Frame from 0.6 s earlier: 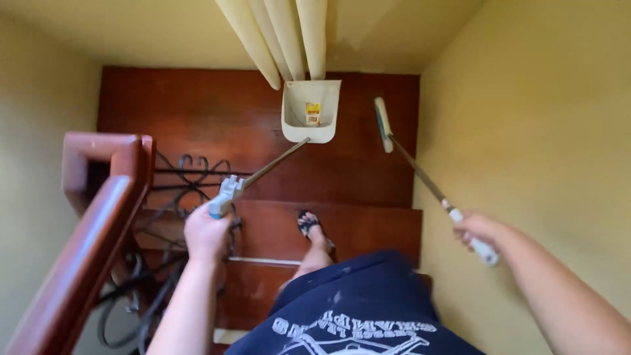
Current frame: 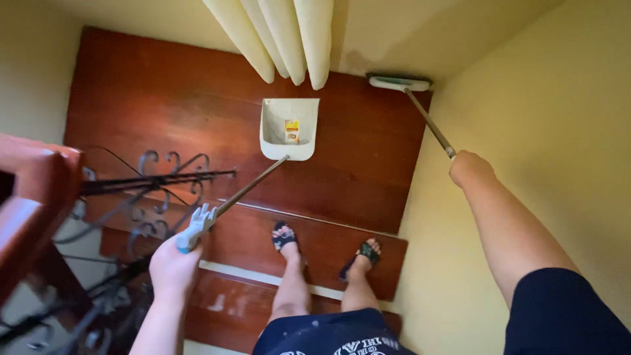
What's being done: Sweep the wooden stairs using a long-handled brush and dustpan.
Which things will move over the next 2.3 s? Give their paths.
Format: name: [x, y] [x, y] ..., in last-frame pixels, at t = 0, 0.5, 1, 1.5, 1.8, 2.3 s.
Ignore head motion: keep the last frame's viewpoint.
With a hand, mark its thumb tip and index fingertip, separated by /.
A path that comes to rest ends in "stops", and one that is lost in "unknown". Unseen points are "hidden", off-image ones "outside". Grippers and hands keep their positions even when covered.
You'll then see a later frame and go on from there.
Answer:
white long-handled dustpan: [289, 139] [293, 135] [284, 126] [284, 117] [274, 108] [249, 111]
long-handled brush: [427, 119] [427, 127] [408, 196] [382, 232] [328, 211] [398, 220]
left hand: [203, 242]/[197, 233] [212, 253]/[202, 238] [216, 238]/[206, 227] [219, 226]/[211, 219] [218, 226]/[206, 223] [208, 221]/[197, 215]
right hand: [460, 166]/[460, 162] [430, 208]/[431, 207] [459, 259]/[467, 264] [381, 284]/[386, 288] [351, 259]/[356, 260] [423, 299]/[429, 305]

